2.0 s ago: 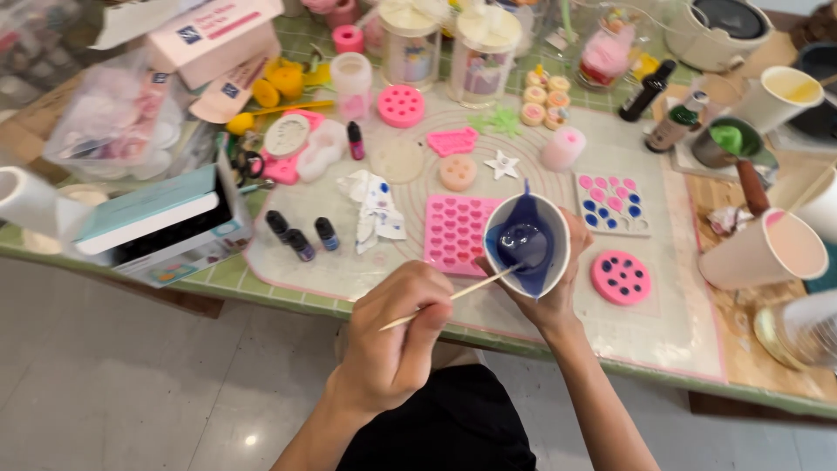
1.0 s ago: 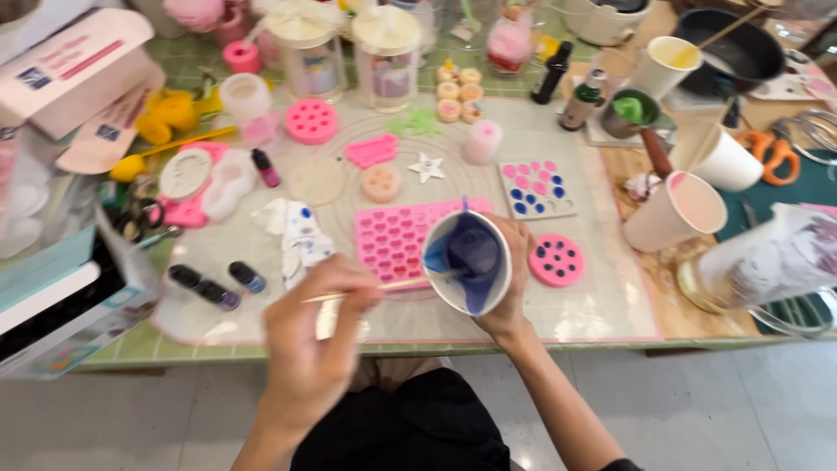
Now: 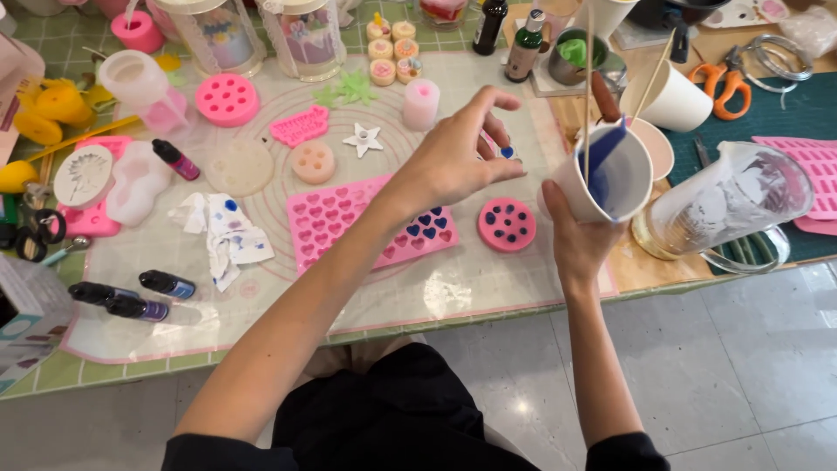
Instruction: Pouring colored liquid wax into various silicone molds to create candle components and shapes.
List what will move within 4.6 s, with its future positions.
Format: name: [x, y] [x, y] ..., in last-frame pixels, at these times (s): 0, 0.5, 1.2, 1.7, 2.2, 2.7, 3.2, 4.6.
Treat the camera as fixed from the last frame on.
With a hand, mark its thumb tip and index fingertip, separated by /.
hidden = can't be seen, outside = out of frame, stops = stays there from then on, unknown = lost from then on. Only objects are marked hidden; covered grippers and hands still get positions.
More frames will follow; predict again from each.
paper cup of blue wax: [607, 174] [574, 92] [577, 98] [644, 136] [668, 209] [754, 235] [749, 216] hidden
wooden stirring stick: [587, 92] [553, 71] [552, 32] [617, 47] [636, 131] [735, 171] [722, 163] hidden
wax-coated glass pitcher: [723, 200] [723, 200] [723, 200] [723, 200] [787, 203] outside outside hidden
left hand: [523, 174]/[517, 108] [566, 161]/[506, 19] [574, 142]/[545, 27] [635, 192]/[617, 55] [654, 265]/[639, 139] [741, 282]/[726, 183] [738, 252]/[716, 179] outside
right hand: [549, 182]/[592, 165] [516, 114]/[615, 87] [588, 227]/[612, 211] [804, 263]/[836, 266] [832, 244]/[798, 269] outside outside unknown

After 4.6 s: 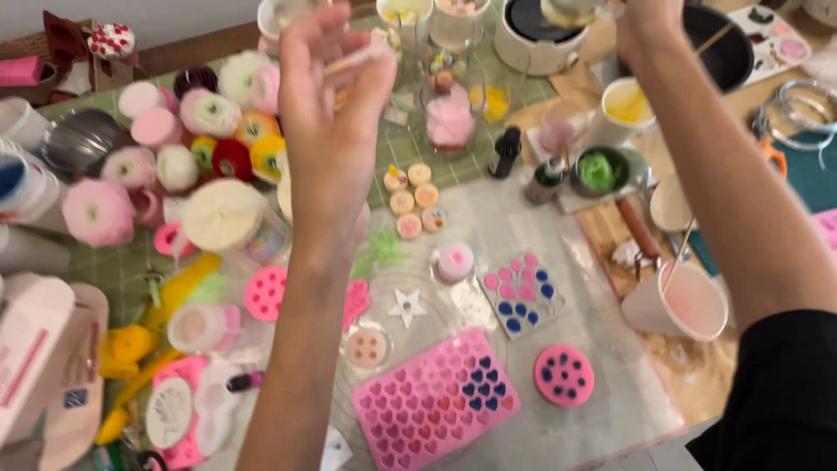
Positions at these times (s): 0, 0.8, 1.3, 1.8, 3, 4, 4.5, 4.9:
wax-coated glass pitcher: hidden [538, 32] [548, 54] [548, 54] hidden hidden hidden hidden
translucent cylindrical silicone mold with pink wax: [203, 326] [203, 326] [203, 326] [203, 326] [203, 326] [203, 326] [203, 326] [179, 218]
left hand: [388, 67]/[351, 20] [410, 80]/[401, 63] [404, 76]/[399, 61] [373, 112]/[368, 98] outside outside [199, 203]/[97, 154] [197, 205]/[110, 152]

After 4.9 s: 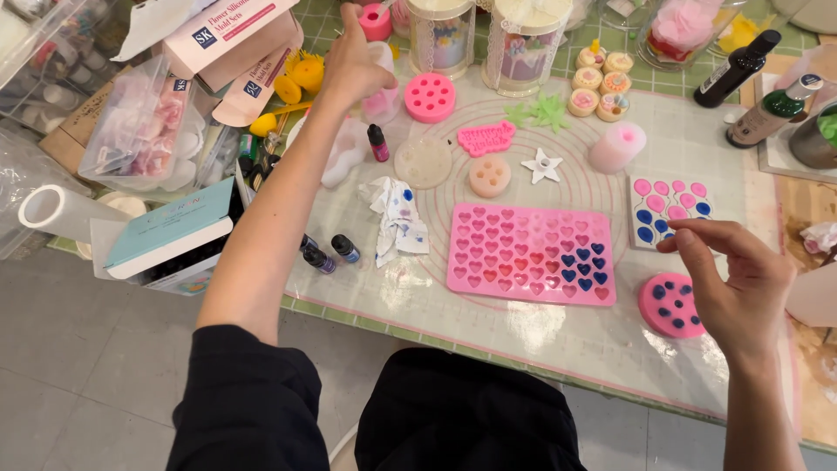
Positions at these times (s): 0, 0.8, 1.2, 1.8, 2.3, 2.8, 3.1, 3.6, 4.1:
translucent cylindrical silicone mold with pink wax: [381, 86] [515, 298] [600, 406] [581, 395] [585, 395] [579, 375] [574, 374] [600, 346] [615, 354]
left hand: [393, 85]/[359, 9] [501, 329]/[583, 197] [560, 397]/[671, 333] [566, 404]/[654, 331] [565, 386]/[651, 312] [574, 386]/[649, 299] [572, 388]/[643, 303] [607, 323]/[636, 264] [609, 312]/[628, 305]
right hand: [681, 240]/[675, 230] [530, 355]/[547, 278] [539, 411]/[547, 357] [536, 401]/[531, 349] [535, 411]/[545, 331] [536, 392]/[549, 354] [532, 389]/[549, 345] [553, 368]/[570, 321] [567, 376]/[584, 323]

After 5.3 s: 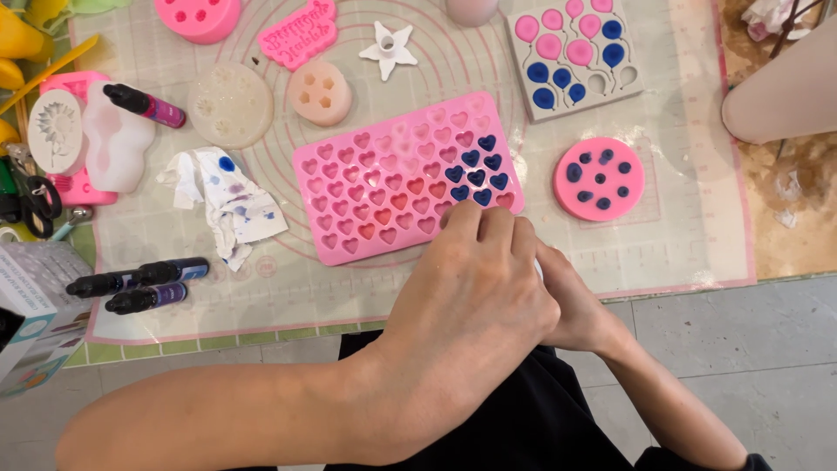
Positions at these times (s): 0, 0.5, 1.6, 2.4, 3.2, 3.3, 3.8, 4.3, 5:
left hand: [478, 303]/[473, 291] [492, 286]/[486, 271] [486, 290]/[484, 277] [478, 297]/[478, 288] [482, 299]/[474, 294] [477, 299]/[472, 294] [467, 310]/[466, 297] [459, 315]/[460, 295] [644, 288]/[674, 242]
right hand: [496, 313]/[491, 251] [492, 317]/[491, 248] [492, 317]/[494, 261] [489, 319]/[490, 255] [487, 317]/[486, 255] [487, 317]/[488, 257] [484, 318]/[484, 249] [483, 316]/[485, 258] [482, 326]/[479, 265]

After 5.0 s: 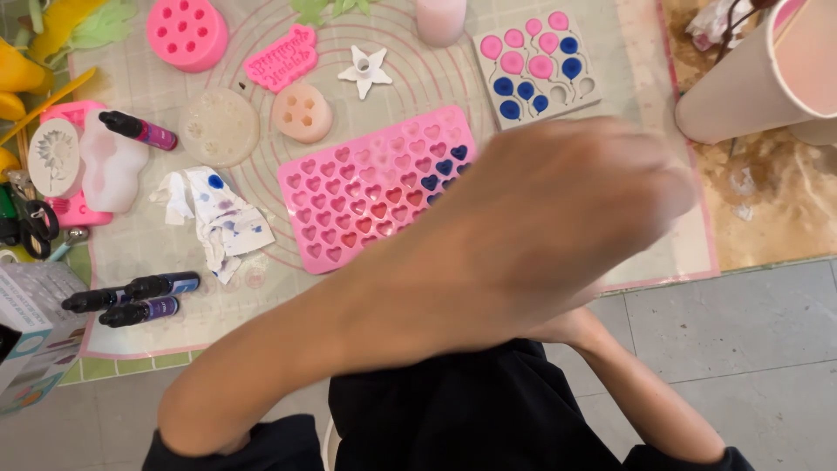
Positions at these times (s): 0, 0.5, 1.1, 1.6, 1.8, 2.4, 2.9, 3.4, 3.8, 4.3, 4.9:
translucent cylindrical silicone mold with pink wax: hidden hidden [454, 293] [457, 288] [463, 293] [465, 304] [464, 287] [477, 280] [474, 271] [479, 260] [479, 260]
left hand: [605, 267]/[624, 221] [825, 182]/outside [419, 270]/[419, 246] [421, 275]/[420, 245] [425, 273]/[424, 246] [412, 275]/[418, 248] [404, 256]/[413, 218] [428, 266]/[443, 232] [450, 250]/[441, 223] [458, 264]/[440, 224] [438, 258]/[429, 221]
right hand: [476, 326]/[470, 268] [463, 315]/[452, 272] [457, 312]/[444, 237] [455, 302]/[449, 225] [456, 306]/[446, 229] [451, 306]/[445, 235] [449, 300]/[443, 223] [457, 305]/[451, 220] [491, 320]/[477, 205] [481, 276]/[476, 256] [461, 273]/[460, 245]

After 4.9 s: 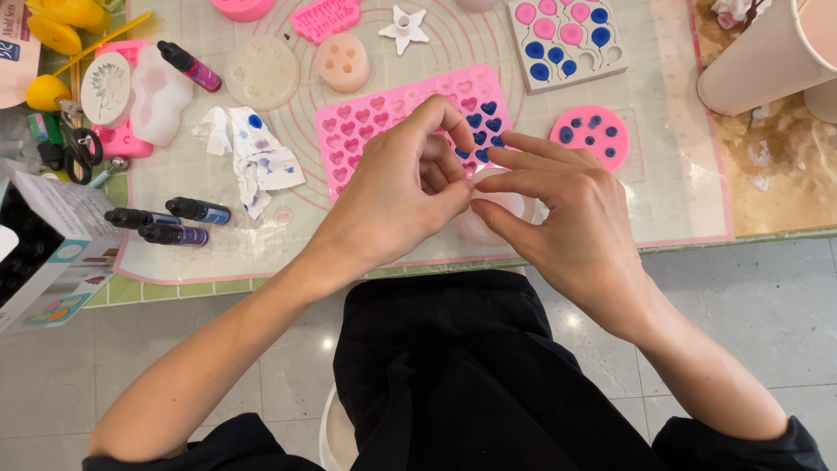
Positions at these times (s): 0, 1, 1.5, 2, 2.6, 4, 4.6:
left hand: [464, 188]/[459, 152] [468, 190]/[460, 153] [471, 194]/[465, 159] [471, 195]/[464, 155] [395, 251]/[401, 238] [443, 201]/[431, 208] [468, 202]/[447, 204]
right hand: [482, 207]/[483, 182] [497, 204]/[497, 189] [760, 180]/[764, 168] [505, 207]/[489, 175] [484, 220]/[468, 190] [504, 208]/[472, 168] [502, 208]/[499, 193]

